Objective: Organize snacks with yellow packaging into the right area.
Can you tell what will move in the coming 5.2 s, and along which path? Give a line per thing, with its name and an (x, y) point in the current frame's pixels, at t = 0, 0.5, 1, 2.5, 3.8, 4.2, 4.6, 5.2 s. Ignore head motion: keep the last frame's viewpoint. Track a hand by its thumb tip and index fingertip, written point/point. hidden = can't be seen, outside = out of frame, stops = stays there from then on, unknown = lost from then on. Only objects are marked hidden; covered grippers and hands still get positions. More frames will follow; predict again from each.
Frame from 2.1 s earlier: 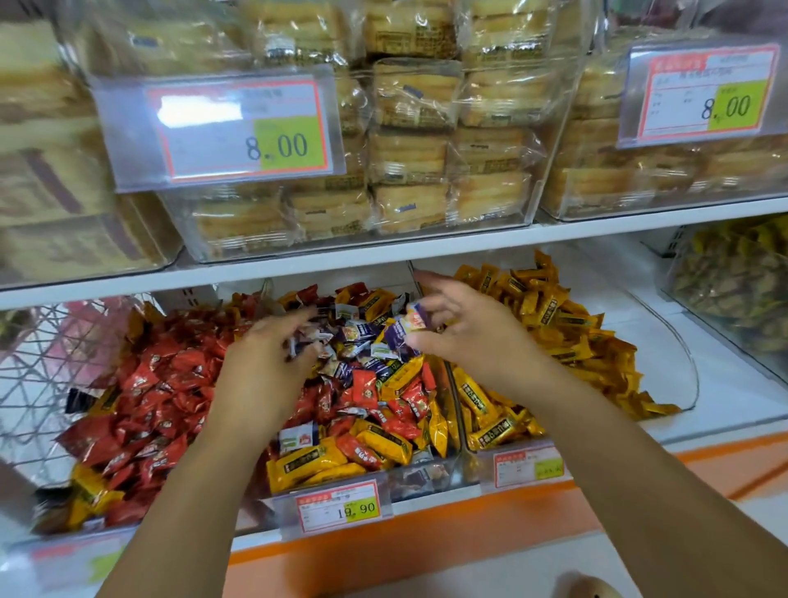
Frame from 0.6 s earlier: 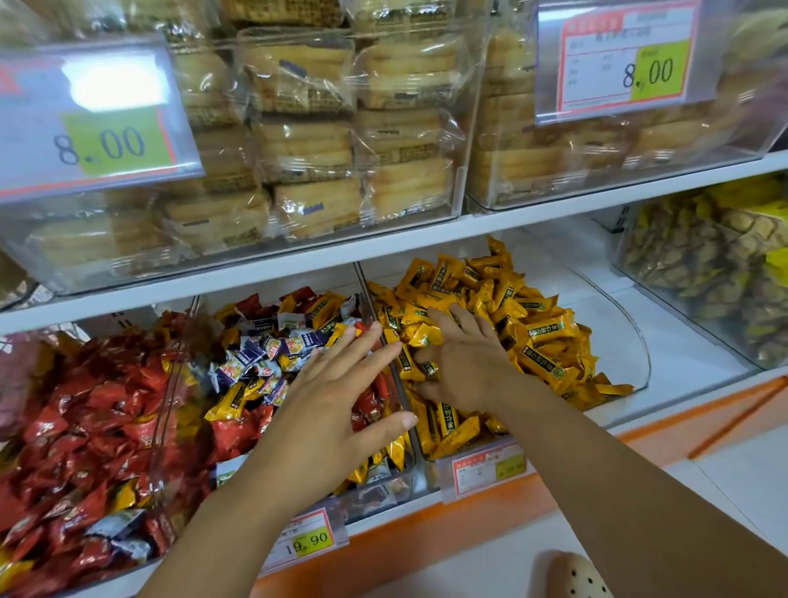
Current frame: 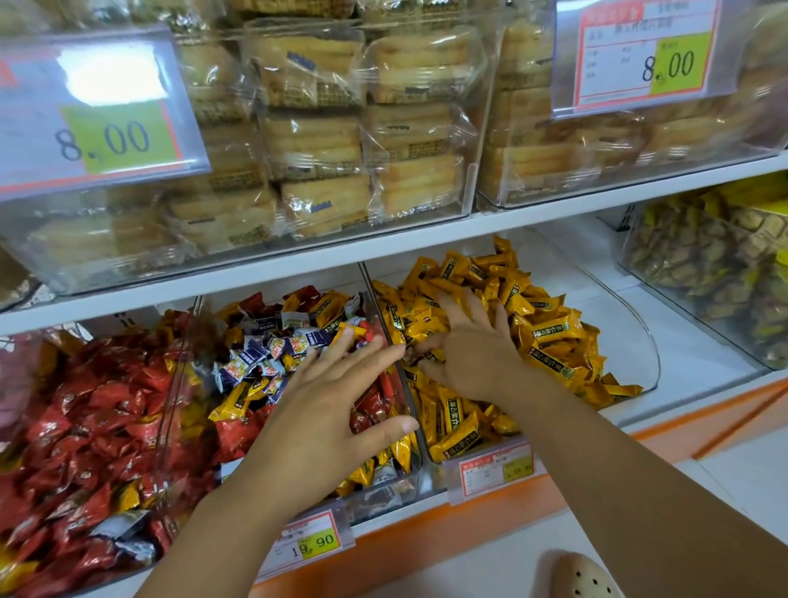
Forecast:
handful of yellow wrapped snacks: hidden hidden hidden hidden hidden (509, 354) (504, 345) (474, 278)
left hand: (419, 423)/(412, 339) (407, 425)/(402, 340) (409, 435)/(399, 352) (447, 415)/(430, 332) (469, 378)/(474, 302) (487, 439)/(509, 354) (469, 391)/(497, 332) (456, 324)/(466, 258)
right hand: (414, 357)/(411, 344) (405, 354)/(407, 354) (423, 300)/(409, 287) (465, 314)/(458, 270) (494, 284)/(479, 252) (512, 417)/(510, 334) (510, 396)/(509, 336) (485, 287)/(480, 254)

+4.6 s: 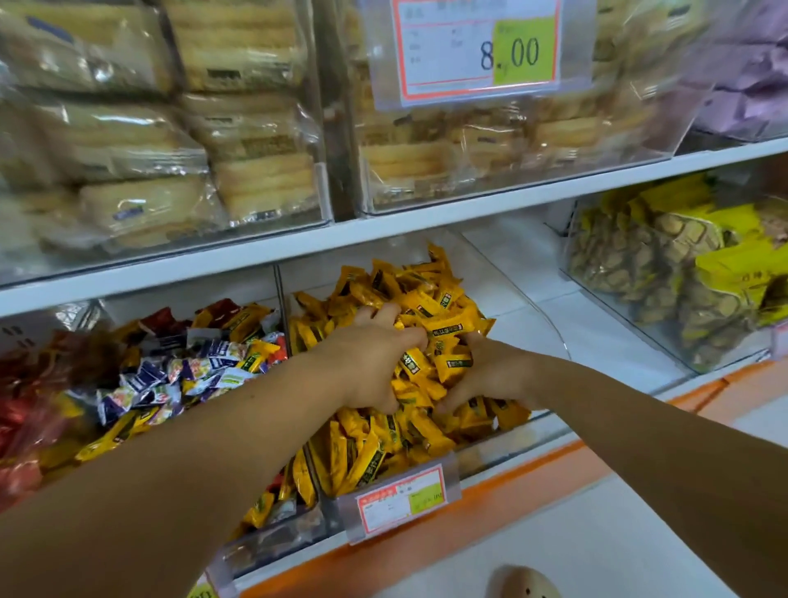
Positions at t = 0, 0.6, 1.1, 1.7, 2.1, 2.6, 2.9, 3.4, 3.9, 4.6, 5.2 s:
handful of yellow wrapped snacks: (431, 358) (395, 288) (440, 340) (422, 361) (433, 324) (404, 320) hidden hidden hidden hidden hidden
red wrapped candy: hidden (463, 382) (463, 382) (463, 382) (463, 382) (354, 362) (349, 354) (382, 376) (415, 385) (136, 387) outside
red wrapped candy: hidden hidden hidden hidden hidden hidden (422, 387) (431, 387) (450, 382) (308, 370) hidden
left hand: (393, 409)/(424, 344) (377, 337)/(389, 266) (449, 388)/(445, 304) (396, 419)/(412, 358) (413, 368)/(411, 310) (376, 359)/(376, 341) (359, 355)/(358, 333) (390, 375)/(393, 345) (413, 389)/(407, 374) (215, 380)/(207, 338) outside
right hand: (434, 413)/(440, 348) (402, 298)/(404, 262) (484, 374)/(486, 374) (443, 395)/(430, 353) (449, 361)/(436, 320) (387, 345)/(369, 328) (462, 357)/(434, 311) (413, 402)/(403, 368) (449, 382)/(428, 377) (306, 372)/(300, 364) outside

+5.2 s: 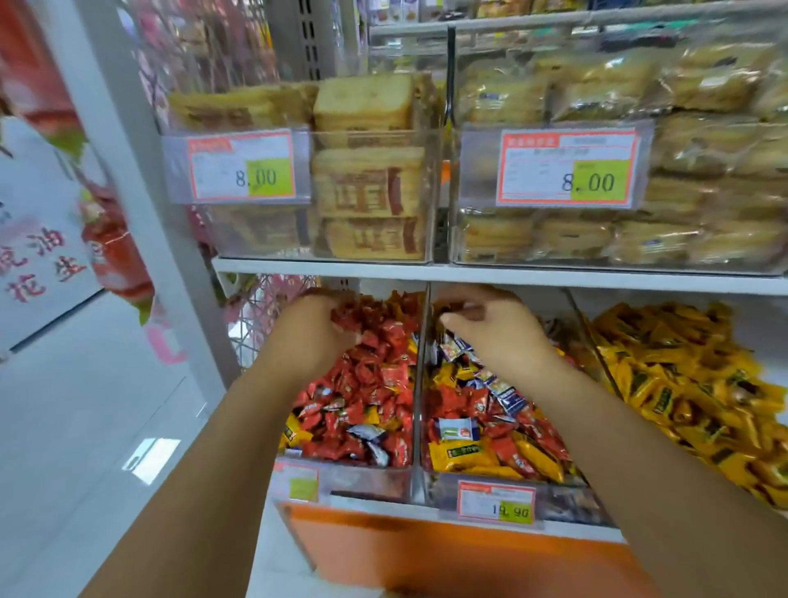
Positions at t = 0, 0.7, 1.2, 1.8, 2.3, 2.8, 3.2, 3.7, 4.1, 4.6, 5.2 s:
purple and white wrapped candy: hidden hidden hidden hidden hidden hidden hidden (659, 373) (668, 373) (705, 386) hidden
left hand: (361, 334)/(353, 295) (648, 395)/(624, 336) (654, 392)/(621, 332) (648, 390)/(622, 333) (655, 396)/(628, 335) (646, 394)/(623, 334) (643, 394)/(623, 332) (645, 394)/(623, 332) (645, 395)/(623, 333) (663, 411)/(625, 342) (646, 445)/(632, 368)
right hand: (444, 313)/(433, 294) (730, 470)/(692, 394) (663, 441)/(668, 383) (677, 408)/(669, 385) (622, 488)/(585, 390) (682, 395)/(642, 379) (658, 405)/(644, 350) (660, 383)/(641, 355) (661, 385)/(653, 369) (699, 399)/(710, 384) (671, 367)/(675, 379)

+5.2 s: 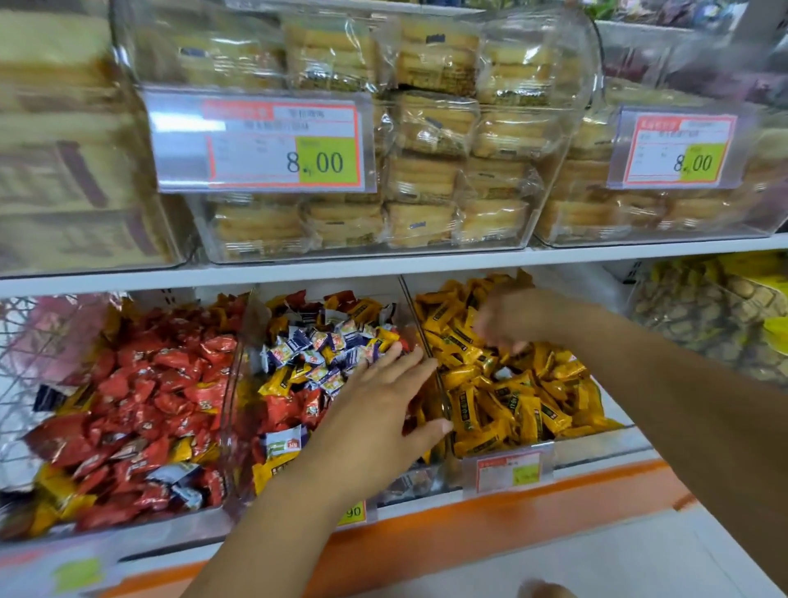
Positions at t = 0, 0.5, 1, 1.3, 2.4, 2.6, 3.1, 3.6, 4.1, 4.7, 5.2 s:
purple and white wrapped candy: (504, 374) (509, 378) (473, 315) hidden hidden hidden hidden hidden hidden hidden hidden
red wrapped candy: hidden hidden hidden hidden hidden hidden hidden (495, 435) hidden hidden (476, 393)
left hand: (453, 417)/(442, 344) (447, 418)/(442, 345) (438, 426)/(437, 354) (447, 414)/(442, 346) (465, 395)/(455, 340) (465, 395)/(455, 342) (468, 396)/(455, 340) (468, 398)/(454, 338) (467, 401)/(460, 343) (469, 395)/(454, 337) (466, 397)/(455, 336)
right hand: (483, 334)/(488, 344) (495, 389)/(494, 381) (464, 319)/(452, 305) (446, 374)/(438, 357) (460, 454)/(424, 392) (463, 444)/(427, 382) (454, 448)/(432, 396) (488, 387)/(476, 354) (521, 382)/(497, 332) (481, 428)/(449, 420) (484, 402)/(478, 393)

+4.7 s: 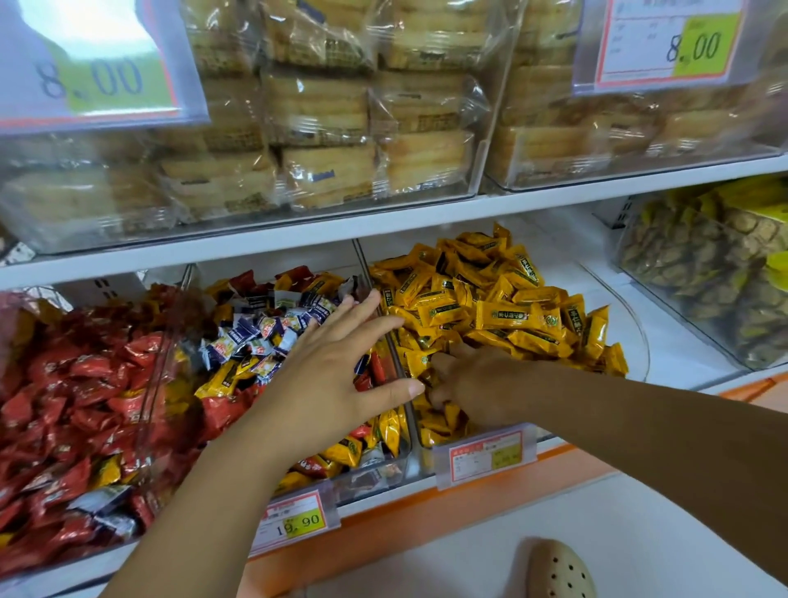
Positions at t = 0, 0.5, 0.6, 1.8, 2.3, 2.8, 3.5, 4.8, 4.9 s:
left hand: (427, 381)/(413, 311) (425, 383)/(415, 310) (429, 380)/(421, 316) (128, 331)/(128, 300) (413, 365)/(399, 300) (422, 376)/(407, 308) (423, 379)/(408, 309) (422, 384)/(413, 312) (423, 383)/(415, 311)
right hand: (458, 405)/(424, 399) (457, 379)/(451, 369) (447, 373)/(442, 355) (425, 337)/(422, 313) (419, 362)/(414, 355) (412, 346)/(399, 324) (397, 337)/(384, 313) (470, 253)/(477, 236) (434, 272)/(459, 246)

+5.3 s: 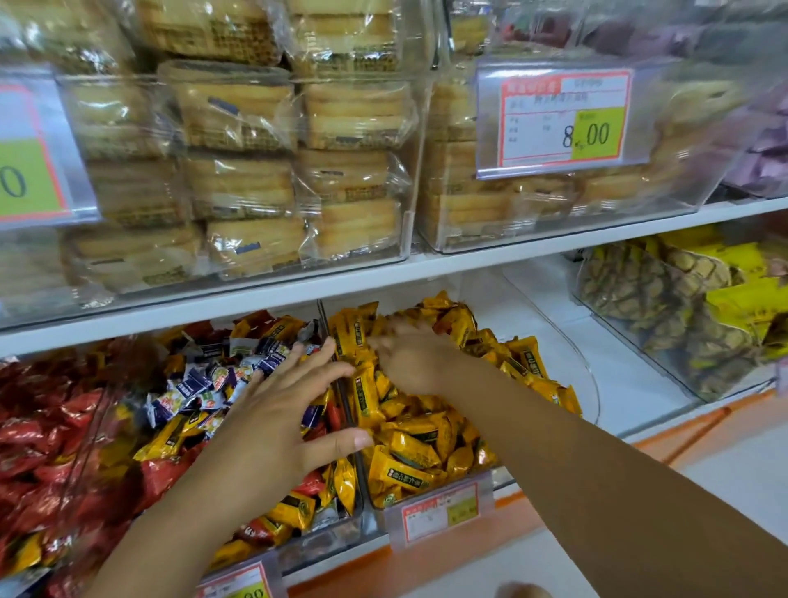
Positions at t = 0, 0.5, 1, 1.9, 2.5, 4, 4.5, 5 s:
red wrapped candy: hidden hidden (438, 317) (362, 366) (351, 364) (352, 364) stops
left hand: (371, 442)/(369, 366) (369, 446)/(369, 368) (375, 441)/(367, 357) (370, 372)/(383, 356) (364, 375)/(375, 351) stops
right hand: (376, 346)/(366, 336) (447, 332)/(434, 321) (437, 324)/(447, 317) (379, 327)/(411, 304) (439, 312)/(399, 317) unknown

